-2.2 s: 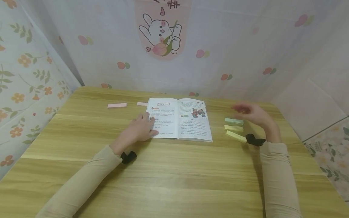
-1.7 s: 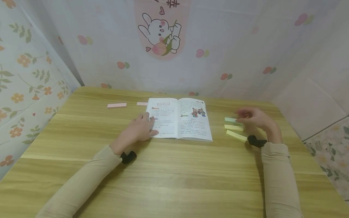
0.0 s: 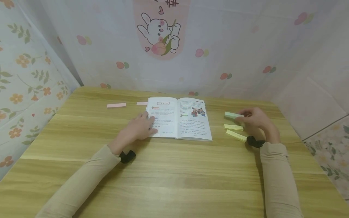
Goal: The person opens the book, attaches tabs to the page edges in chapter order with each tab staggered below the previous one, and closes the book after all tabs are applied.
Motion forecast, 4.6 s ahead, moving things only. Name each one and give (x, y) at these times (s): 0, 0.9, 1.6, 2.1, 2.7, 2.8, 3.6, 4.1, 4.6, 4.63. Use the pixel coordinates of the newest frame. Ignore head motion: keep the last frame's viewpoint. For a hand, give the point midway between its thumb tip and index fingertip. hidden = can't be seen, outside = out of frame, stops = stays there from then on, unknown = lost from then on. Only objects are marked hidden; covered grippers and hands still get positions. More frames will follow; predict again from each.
green sticky tab pad: (234, 116) (229, 105) (219, 102) (210, 102) (197, 109) (195, 111) (189, 114) (190, 110) (188, 112) (188, 112)
left hand: (157, 125) (164, 109) (174, 109) (180, 109) (185, 110) (186, 111) (187, 117) (188, 112) (186, 115) (186, 115)
right hand: (238, 117) (234, 107) (226, 104) (216, 106) (204, 113) (202, 114) (195, 117) (197, 112) stops

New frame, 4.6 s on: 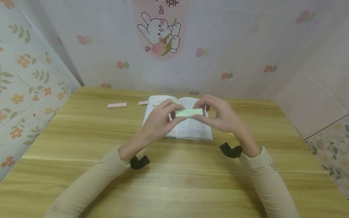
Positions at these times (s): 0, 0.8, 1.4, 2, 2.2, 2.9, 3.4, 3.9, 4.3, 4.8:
green sticky tab pad: (189, 113) (187, 114) (186, 113) (177, 109) (174, 107) (161, 105) (152, 105) (145, 104) (138, 102) (132, 103)
left hand: (187, 115) (186, 116) (183, 114) (175, 110) (172, 108) (159, 106) (151, 106) (143, 104) (137, 102) (130, 103)
right hand: (197, 114) (199, 117) (199, 116) (203, 112) (204, 111) (205, 109) stops

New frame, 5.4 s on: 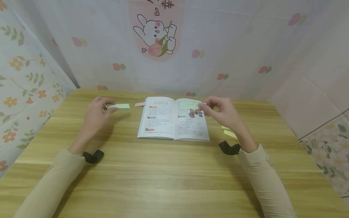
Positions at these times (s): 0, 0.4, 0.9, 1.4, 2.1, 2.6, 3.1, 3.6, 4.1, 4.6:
green sticky tab pad: (118, 107) (115, 109) (112, 114) stops
single green sticky tab: (190, 105) (190, 105) (190, 106) (189, 106) (190, 106) (191, 105) (195, 103) (199, 101) (201, 99) (204, 100)
left hand: (117, 106) (113, 108) (110, 113) (109, 116) (108, 116) (112, 103) (122, 101) (133, 100) (143, 98) (154, 99)
right hand: (203, 109) (203, 109) (203, 109) (203, 110) (203, 109) (205, 107) (208, 105) (210, 104) (213, 103) (214, 102)

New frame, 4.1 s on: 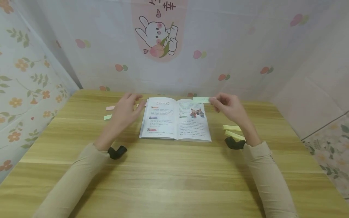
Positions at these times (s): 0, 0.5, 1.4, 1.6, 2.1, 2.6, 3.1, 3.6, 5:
single green sticky tab: (202, 100) (205, 100) (207, 103) (207, 104) (209, 106) (209, 109) (209, 110) (208, 111) (208, 113)
left hand: (145, 99) (156, 100) (178, 104) (182, 105) (188, 109) (195, 109) (198, 111) (199, 112) (204, 115)
right hand: (214, 103) (215, 103) (217, 104) (218, 104) (219, 106) (219, 107) (219, 109) (218, 111) (216, 113)

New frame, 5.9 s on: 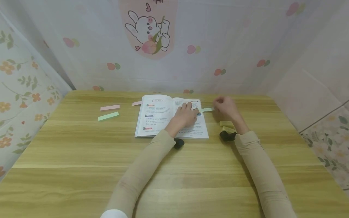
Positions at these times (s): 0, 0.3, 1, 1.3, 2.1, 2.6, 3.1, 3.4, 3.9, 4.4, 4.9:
left hand: (200, 114) (200, 114) (200, 114) (200, 114) (199, 115) (199, 116) (198, 114) (197, 113) (194, 111) (187, 112) (180, 113)
right hand: (216, 103) (210, 105) (203, 110) (202, 110) (204, 110) (204, 110) (203, 107) (204, 105) (202, 104) (201, 107) (201, 110)

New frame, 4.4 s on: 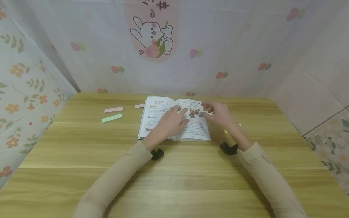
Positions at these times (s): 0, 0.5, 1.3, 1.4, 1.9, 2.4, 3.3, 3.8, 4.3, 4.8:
left hand: (189, 114) (183, 116) (168, 121) (167, 122) (160, 129) stops
right hand: (204, 109) (203, 113) (205, 126) (205, 128) (204, 133) (204, 133) (203, 139) (201, 139) (199, 136) (202, 135)

